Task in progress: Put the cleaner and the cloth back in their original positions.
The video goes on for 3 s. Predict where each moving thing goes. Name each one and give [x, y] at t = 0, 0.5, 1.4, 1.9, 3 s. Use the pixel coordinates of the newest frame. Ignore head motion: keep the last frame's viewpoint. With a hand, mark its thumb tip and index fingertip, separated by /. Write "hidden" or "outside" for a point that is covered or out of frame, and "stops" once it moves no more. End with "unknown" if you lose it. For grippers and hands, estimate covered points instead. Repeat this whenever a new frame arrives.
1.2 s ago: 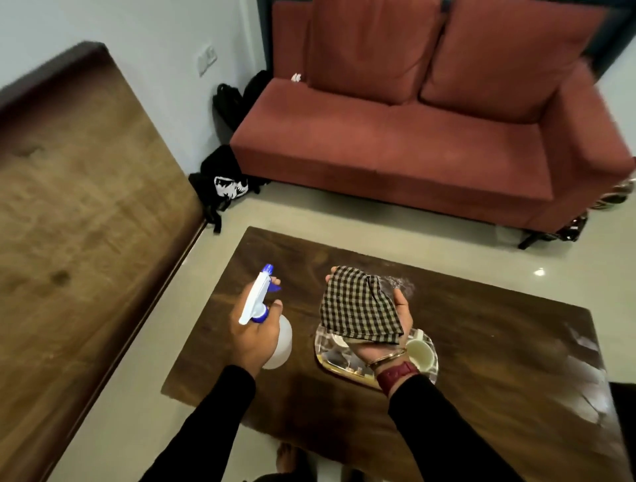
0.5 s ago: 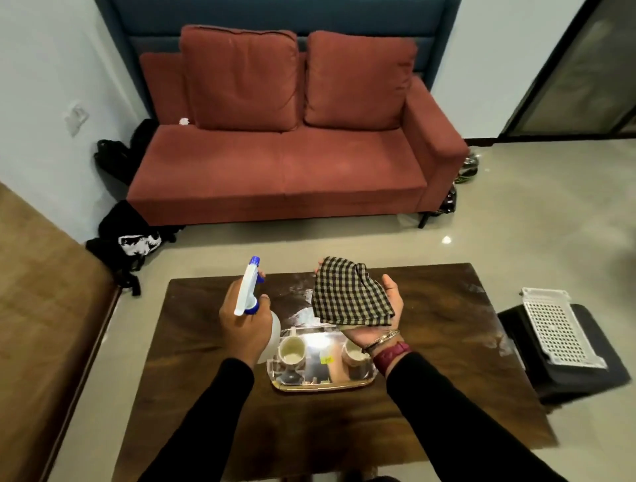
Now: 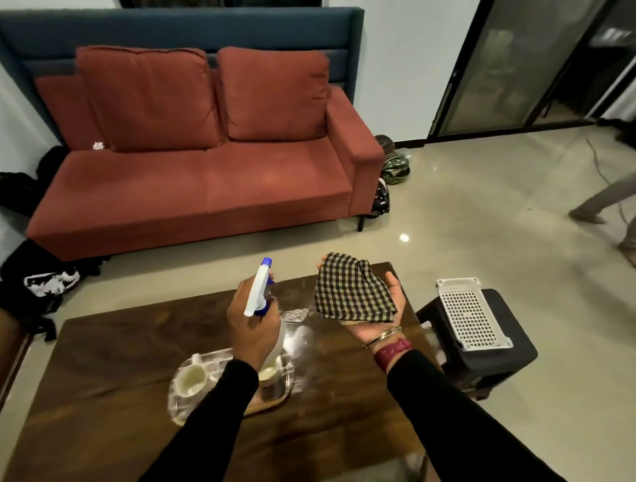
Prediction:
white spray bottle with blue nozzle: [263, 313] [469, 306] [458, 315] [481, 284] [479, 289]
checkered cloth: [352, 290] [536, 291] [479, 316] [476, 326] [485, 330]
left hand: [272, 301]/[267, 277] [479, 294]/[462, 273] [464, 311]/[452, 295] [490, 277]/[481, 269] [488, 313]/[460, 285]
right hand: [376, 267]/[341, 268] [562, 274]/[511, 274] [474, 317]/[485, 314] [459, 333]/[486, 324] [472, 336]/[492, 324]

